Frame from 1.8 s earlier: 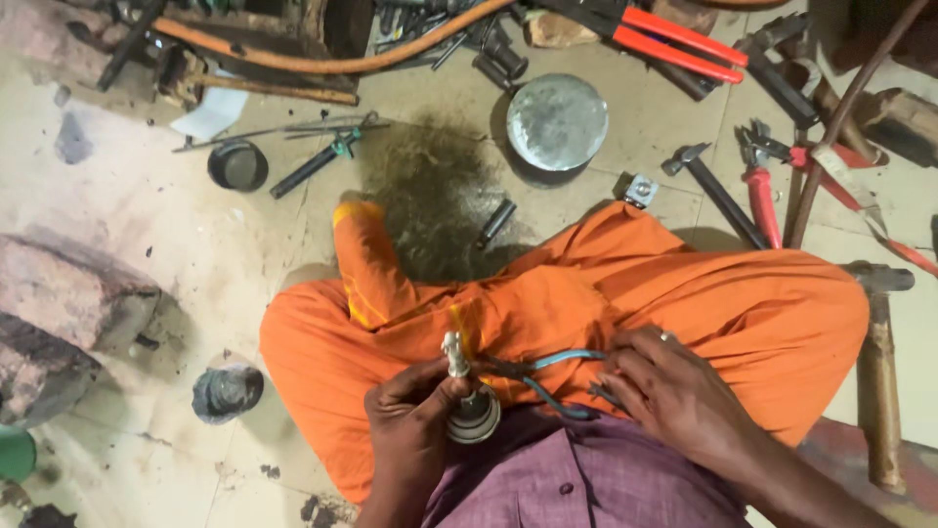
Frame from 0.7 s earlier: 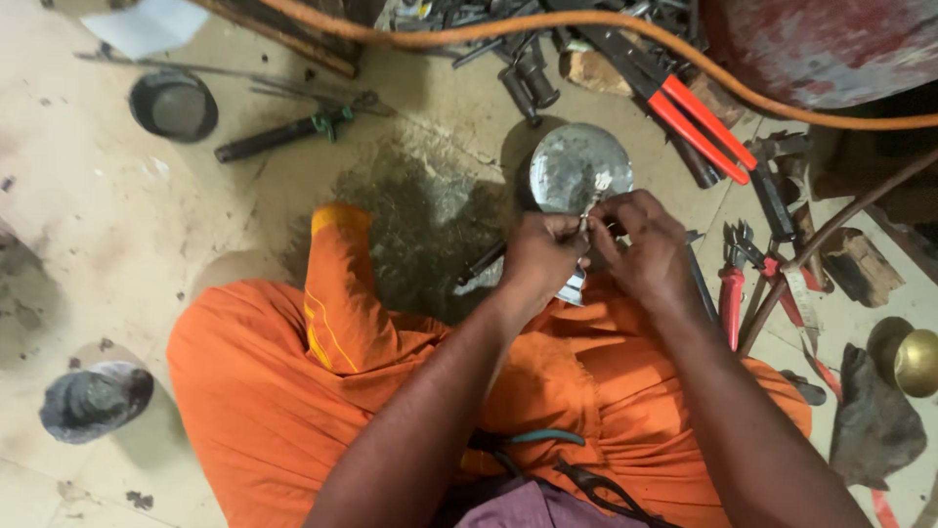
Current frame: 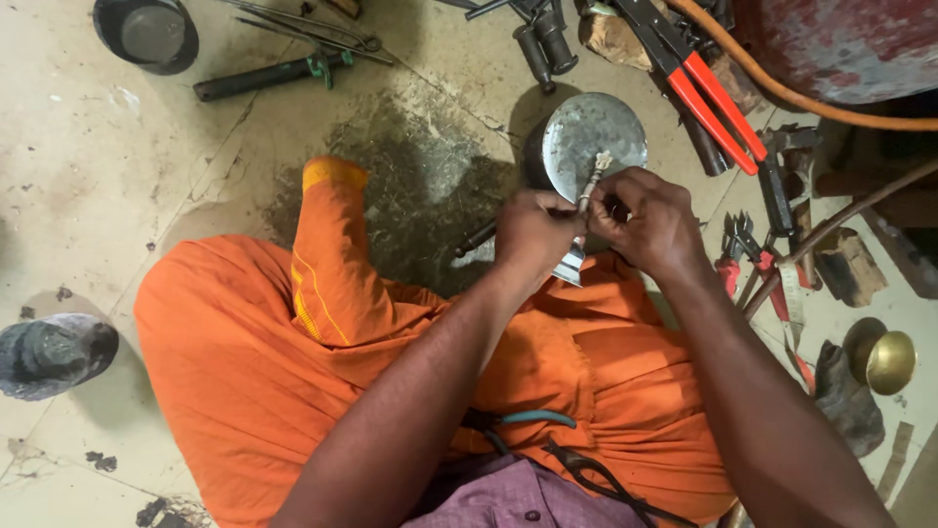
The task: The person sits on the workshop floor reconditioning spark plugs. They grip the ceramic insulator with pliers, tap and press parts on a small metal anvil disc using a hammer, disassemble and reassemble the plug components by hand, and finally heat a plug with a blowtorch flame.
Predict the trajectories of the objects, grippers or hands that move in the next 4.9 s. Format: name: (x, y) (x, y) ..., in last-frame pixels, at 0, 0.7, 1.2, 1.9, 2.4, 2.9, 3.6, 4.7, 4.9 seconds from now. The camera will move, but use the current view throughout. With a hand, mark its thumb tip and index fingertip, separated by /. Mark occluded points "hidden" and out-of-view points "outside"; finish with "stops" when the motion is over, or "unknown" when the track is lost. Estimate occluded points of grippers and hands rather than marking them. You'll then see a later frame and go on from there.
silver metal bell-shaped piece with ornate stem: (579, 227) (582, 223) (581, 216) (582, 219) (581, 221) (581, 218) (581, 218) (583, 216) (619, 233)
small black-handled hammer: (676, 263) (676, 263) (696, 277) (672, 247) (671, 247) (670, 253) (677, 246) (758, 280) (740, 278)
left hand: (586, 215)/(582, 219) (586, 216)/(588, 219) (586, 214)/(586, 215) (587, 217)/(587, 219) (584, 218)/(587, 221) (584, 217)/(589, 219) (583, 216)/(587, 223) (585, 219)/(582, 226) (615, 246)/(610, 230)
right hand: (592, 202)/(602, 190) (606, 199)/(614, 184) (663, 264)/(705, 222) (654, 238)/(647, 201) (646, 235)/(643, 202) (648, 239)/(639, 202) (649, 234)/(647, 199) (711, 247)/(711, 216) (696, 256)/(701, 227)

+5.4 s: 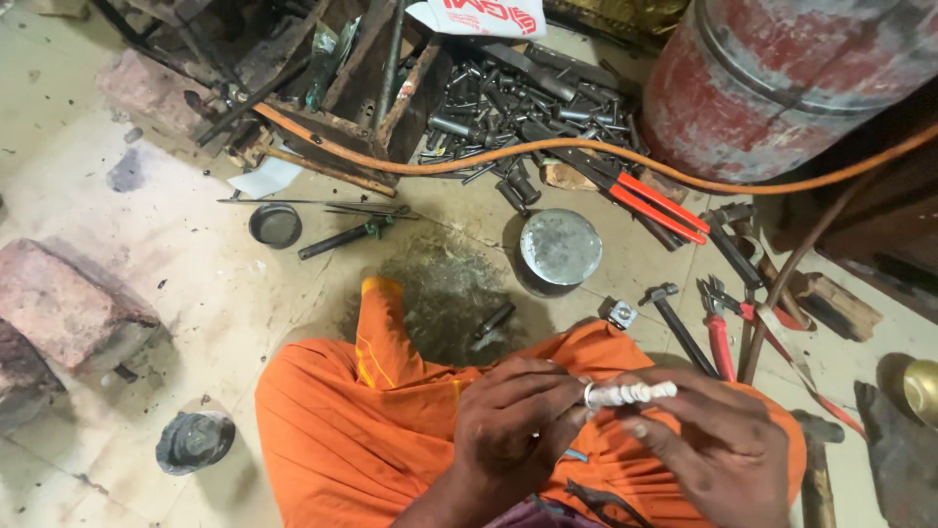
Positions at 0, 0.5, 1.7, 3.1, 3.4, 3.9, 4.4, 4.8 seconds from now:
silver metal bell-shaped piece with ornate stem: (594, 396) (602, 451) (556, 441) (533, 501) (546, 464) (547, 451) (542, 433) (540, 444)
left hand: (584, 409)/(581, 394) (588, 467)/(588, 451) (552, 477)/(555, 451) outside/(547, 513) (534, 473)/(531, 452) (534, 432)/(543, 429) (524, 423)/(539, 409) (523, 422)/(537, 408)
right hand: (633, 419)/(635, 383) (613, 470)/(647, 414) (588, 480)/(576, 450) outside (571, 491)/(558, 462) (574, 445)/(572, 412) (566, 484)/(559, 413) (602, 486)/(556, 430)

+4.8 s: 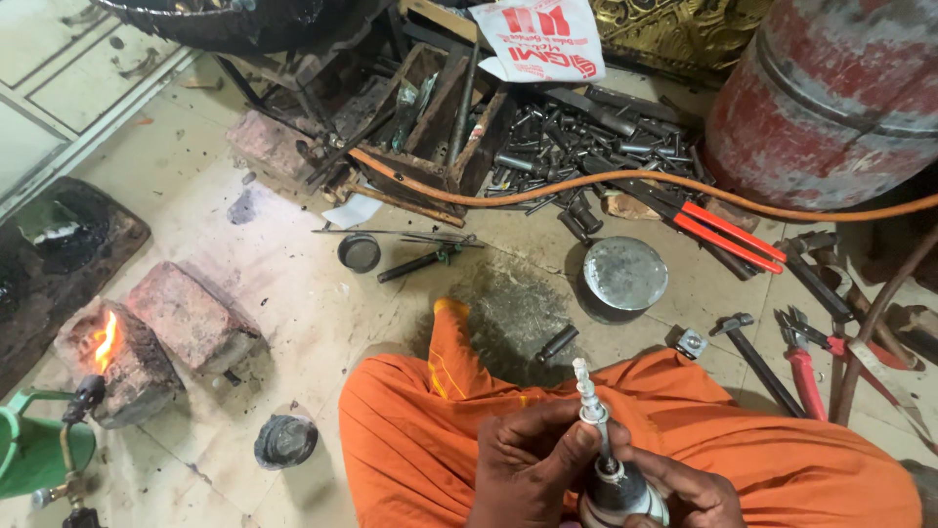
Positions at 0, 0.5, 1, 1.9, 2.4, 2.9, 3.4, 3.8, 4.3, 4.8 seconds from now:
silver metal bell-shaped piece with ornate stem: (607, 459) (610, 469) (612, 472) (611, 462) (494, 461) (481, 478) (487, 479) (490, 480) (494, 483) (498, 484)
blue-handled pliers: hidden hidden hidden hidden (587, 480) (652, 467) (579, 464) (544, 475) stops
left hand: (591, 428)/(605, 417) (598, 436)/(611, 433) (600, 438)/(611, 429) (610, 476)/(601, 444) (491, 469)/(488, 450) (480, 471)/(475, 462) (484, 471)/(481, 468) (486, 474)/(481, 471) (492, 477)/(488, 475) (493, 478)/(493, 475)
right hand: (673, 510)/(623, 452) (646, 524)/(620, 465) outside/(624, 470) (658, 467)/(648, 399) (590, 525)/(594, 493) (642, 494)/(653, 477) (584, 501)/(591, 476) outside/(555, 480) (556, 515)/(541, 469) (561, 516)/(525, 439)

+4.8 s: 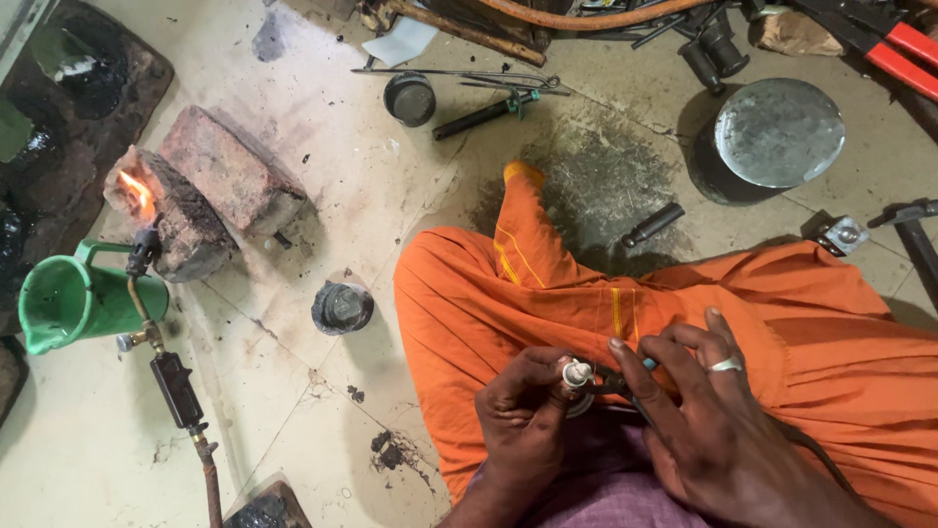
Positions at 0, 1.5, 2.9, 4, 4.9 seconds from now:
silver metal bell-shaped piece with ornate stem: (576, 386) (564, 390) (874, 469) (878, 479) (844, 457)
blue-handled pliers: (627, 381) (667, 383) hidden hidden hidden
left hand: (570, 379)/(571, 376) (551, 384)/(547, 379) (875, 454)/(907, 402) (862, 482)/(870, 418) (841, 435)/(855, 372)
right hand: (647, 425)/(620, 346) (698, 437)/(668, 361) (931, 476)/outside (915, 459)/outside (919, 437)/outside

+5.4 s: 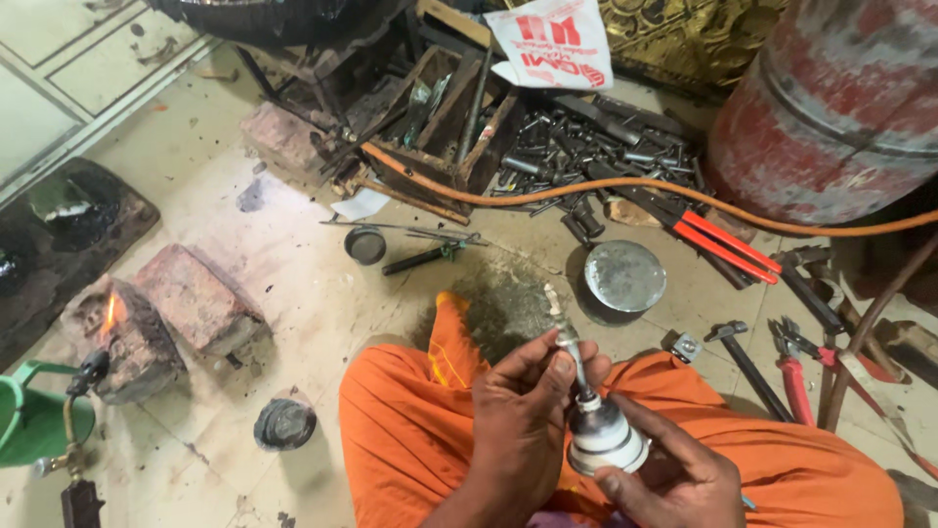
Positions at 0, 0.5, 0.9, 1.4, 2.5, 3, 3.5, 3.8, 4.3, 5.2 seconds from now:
silver metal bell-shaped piece with ornate stem: (588, 399) (607, 426) (628, 452) (646, 456) (653, 460) (647, 474) (644, 484) stops
left hand: (562, 360)/(563, 336) (527, 391)/(514, 331) (549, 399)/(555, 359) (552, 399)/(549, 388) (572, 488)/(565, 414) (575, 503)/(585, 433) (579, 514)/(593, 462) (579, 509)/(590, 469) (583, 506)/(590, 470) (584, 503)/(587, 470)
right hand: (604, 471)/(618, 403) (680, 460)/(638, 436) (708, 440)/(637, 462) (729, 431)/(659, 455) (709, 483)/(690, 431) (704, 493)/(680, 447) (693, 498)/(668, 454) stops

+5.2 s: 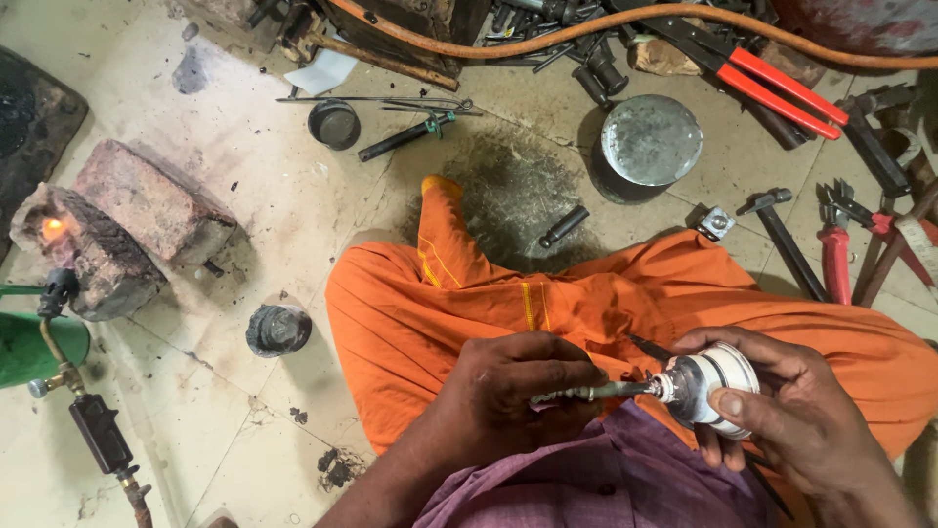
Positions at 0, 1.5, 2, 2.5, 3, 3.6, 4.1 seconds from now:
left hand: (597, 418)/(602, 385) (534, 402)/(540, 356) (537, 403)/(546, 364) (538, 403)/(548, 364) (542, 402)/(555, 373) (546, 407)/(557, 378) (549, 414)/(552, 372)
right hand: (715, 396)/(689, 352) (724, 410)/(717, 325) (726, 414)/(720, 329) (725, 418)/(720, 329) (722, 425)/(725, 332) (723, 424)/(718, 334) (717, 424)/(712, 334)

